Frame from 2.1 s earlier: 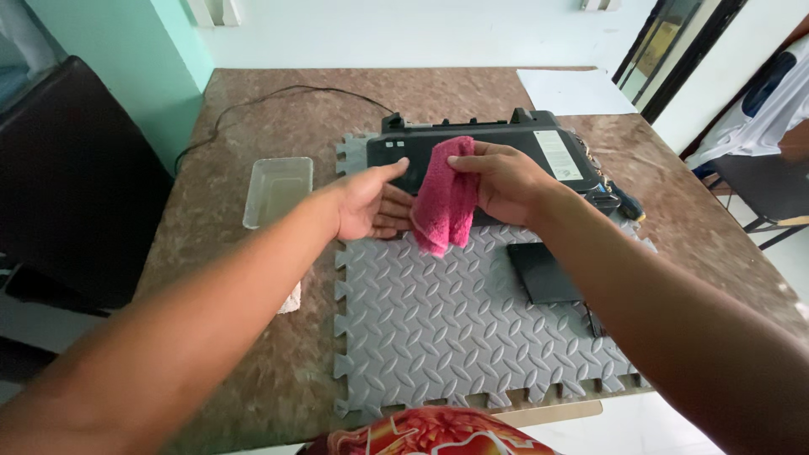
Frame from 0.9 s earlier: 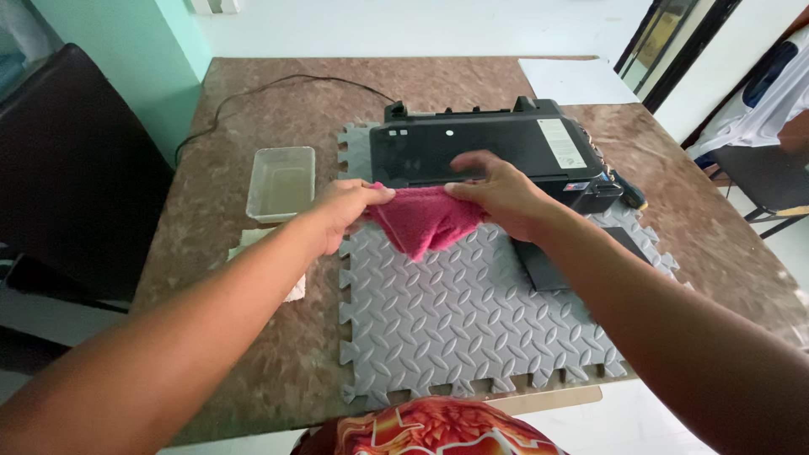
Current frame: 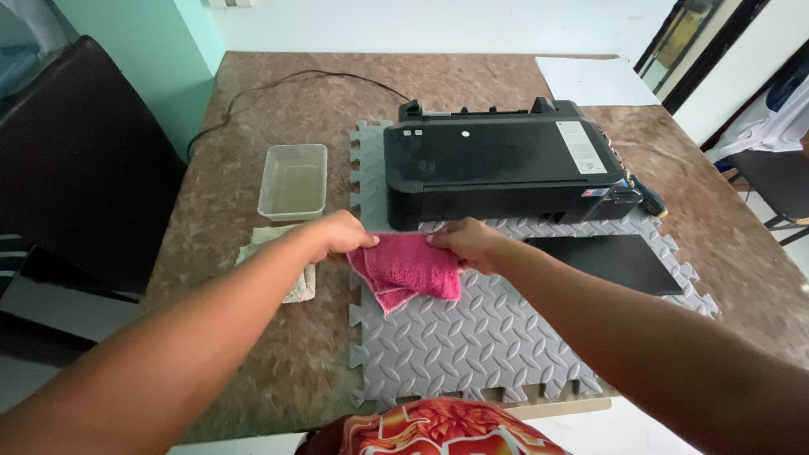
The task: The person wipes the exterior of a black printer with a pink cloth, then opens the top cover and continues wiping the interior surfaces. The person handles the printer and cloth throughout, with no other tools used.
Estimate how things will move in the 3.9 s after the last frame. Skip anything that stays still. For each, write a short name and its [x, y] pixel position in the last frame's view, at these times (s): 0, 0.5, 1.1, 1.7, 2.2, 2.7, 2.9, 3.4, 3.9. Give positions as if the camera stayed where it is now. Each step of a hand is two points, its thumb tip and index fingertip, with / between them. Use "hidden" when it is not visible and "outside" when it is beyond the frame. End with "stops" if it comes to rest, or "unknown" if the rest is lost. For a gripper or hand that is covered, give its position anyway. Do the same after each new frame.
left hand: [377, 243]/[366, 250] [373, 194]/[356, 201] [403, 115]/[386, 137] [411, 119]/[417, 142] [408, 140]/[417, 157] [411, 98]/[381, 116] [450, 77]/[417, 80] [491, 115]/[463, 115] [490, 116]/[462, 115]
right hand: [430, 238]/[430, 241] [513, 219]/[504, 231] [638, 162]/[641, 183] [604, 139]/[606, 167] [588, 119]/[597, 143] [595, 119]/[598, 143] [584, 130]/[594, 167] [539, 146]/[533, 173] [538, 146]/[537, 167]

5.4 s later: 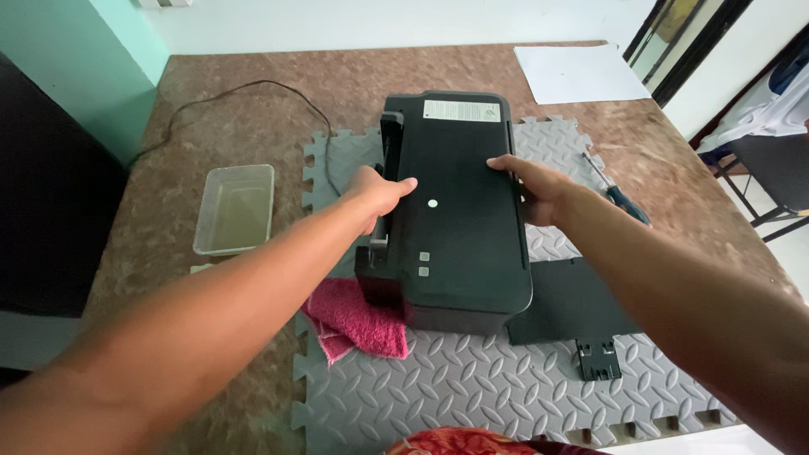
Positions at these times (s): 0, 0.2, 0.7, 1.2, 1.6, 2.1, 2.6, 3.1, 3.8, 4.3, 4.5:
black printer: [453, 202] [452, 205] [480, 207] [497, 205] [501, 204] [494, 202] [493, 201] [499, 195] [490, 192] [481, 164] [481, 151]
left hand: [413, 180]/[384, 193] [413, 185]/[385, 196] [438, 196]/[407, 203] [455, 201]/[425, 210] [453, 201]/[435, 204] [443, 192]/[424, 191] [426, 141]/[404, 134] [463, 100]/[446, 80] [469, 113]/[439, 91] [438, 93]/[405, 78] [424, 88]/[395, 77]
right hand: [491, 162]/[501, 178] [493, 166]/[501, 181] [515, 165]/[518, 182] [529, 162]/[534, 179] [536, 162]/[530, 185] [537, 170]/[533, 192] [587, 209]/[582, 244] [581, 237]/[583, 268] [558, 247]/[561, 258] [571, 203]/[572, 216] [578, 164]/[576, 181]

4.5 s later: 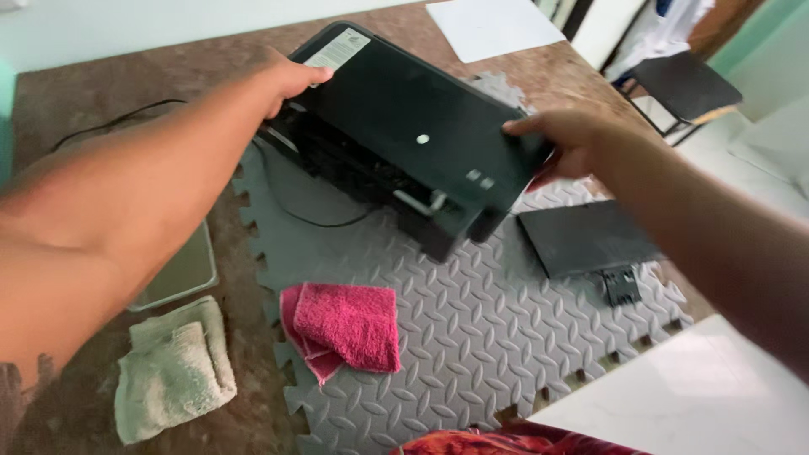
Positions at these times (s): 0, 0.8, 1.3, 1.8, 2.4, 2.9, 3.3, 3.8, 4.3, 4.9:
left hand: [329, 73]/[293, 65] [316, 117]/[294, 117] [262, 119]/[247, 127] [270, 133]/[260, 143] [270, 155]/[253, 172] [261, 168]/[253, 176] [271, 180]/[255, 190] [276, 189]/[258, 203] [280, 193]/[259, 197] [303, 258]/[275, 260]
right hand: [506, 126]/[506, 142] [481, 76]/[496, 71] [512, 105]/[520, 129] [498, 109]/[506, 134] [498, 98]/[508, 117] [500, 113]/[501, 130] [507, 108]/[501, 121] [504, 107]/[501, 124] [507, 114]/[511, 128] [470, 189]/[478, 192]

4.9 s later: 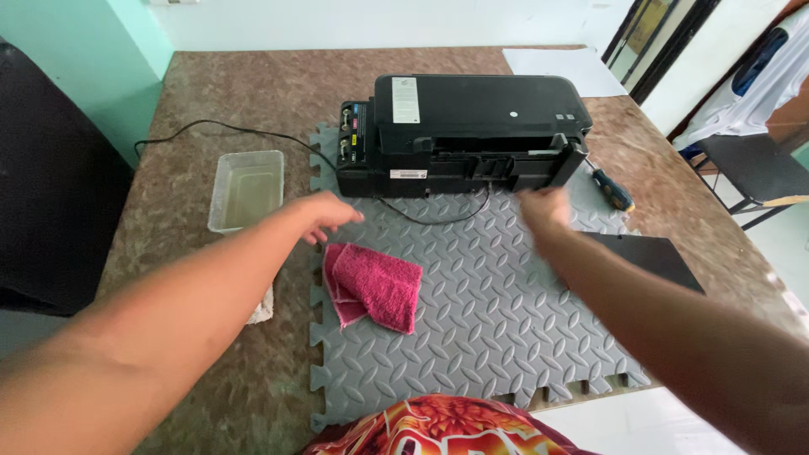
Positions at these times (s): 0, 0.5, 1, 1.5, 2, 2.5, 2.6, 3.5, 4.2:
pink cloth: [373, 287] [406, 248] [440, 205] [420, 171] [594, 150] [555, 186] [549, 179] [422, 198] [402, 179]
left hand: [363, 219]/[340, 219] [405, 206]/[410, 207] [384, 154]/[394, 129] [383, 176]/[392, 131] [427, 151]/[414, 119] [423, 155]/[413, 123] [421, 156]/[414, 122] [389, 154]/[409, 127] [381, 143]/[388, 131]
right hand: [519, 194]/[527, 201] [402, 250]/[400, 242] [448, 174]/[445, 171] [435, 145]/[435, 138] [613, 133]/[610, 135] [562, 171]/[565, 163] [549, 175]/[556, 164] [433, 169]/[432, 165] [427, 151]/[422, 150]

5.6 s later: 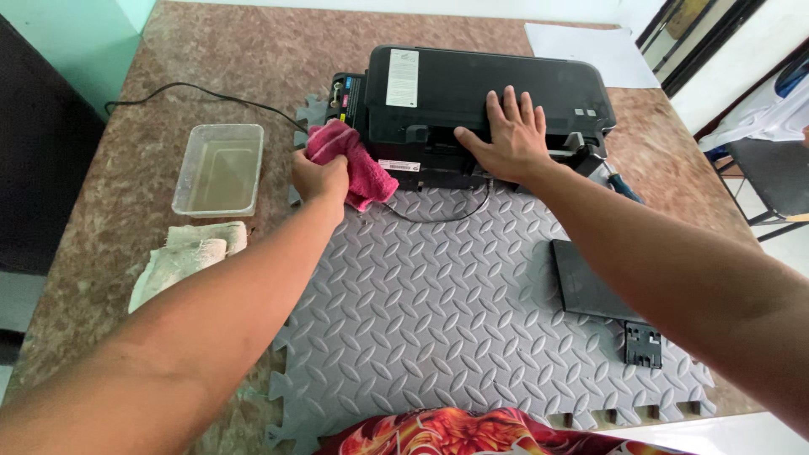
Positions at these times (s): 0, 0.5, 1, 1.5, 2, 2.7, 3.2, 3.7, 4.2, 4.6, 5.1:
pink cloth: [353, 163] [352, 165] [342, 162] [340, 128] [349, 164] [354, 163] [352, 156] [363, 120] [372, 108] [376, 137] [362, 157]
left hand: [343, 157]/[320, 153] [332, 155]/[314, 150] [323, 145]/[304, 142] [329, 108]/[321, 111] [344, 161]/[324, 176] [364, 160]/[366, 164] [368, 151]/[371, 147] [368, 137]/[370, 134] [365, 92]/[356, 85] [373, 140]/[343, 121] [353, 166]/[343, 173]

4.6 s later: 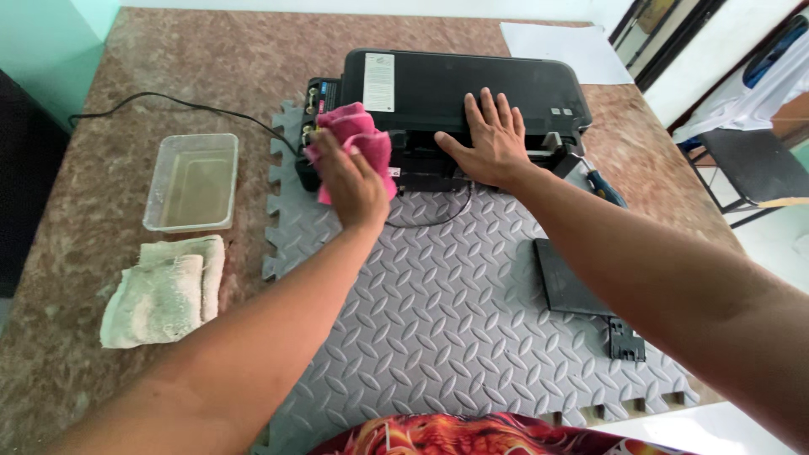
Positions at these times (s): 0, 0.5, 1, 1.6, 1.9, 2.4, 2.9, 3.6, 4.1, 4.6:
pink cloth: [355, 143] [343, 163] [330, 139] [428, 169] [467, 180] [548, 174] [487, 187] [427, 191] [411, 180] [421, 196]
left hand: [352, 147]/[320, 128] [333, 173]/[324, 180] [302, 135]/[289, 113] [399, 134]/[398, 127] [444, 126]/[438, 126] [393, 124]/[368, 99] [390, 124]/[365, 98] [393, 125]/[369, 98] [395, 129]/[372, 99] [395, 129]/[375, 99]
right hand: [438, 139]/[472, 94] [437, 142]/[472, 96] [442, 149]/[471, 96] [456, 134]/[432, 143] [493, 146]/[476, 148] [603, 164]/[572, 165] [489, 182]/[482, 171] [435, 183]/[429, 170] [424, 180]/[407, 165] [431, 214]/[422, 187]

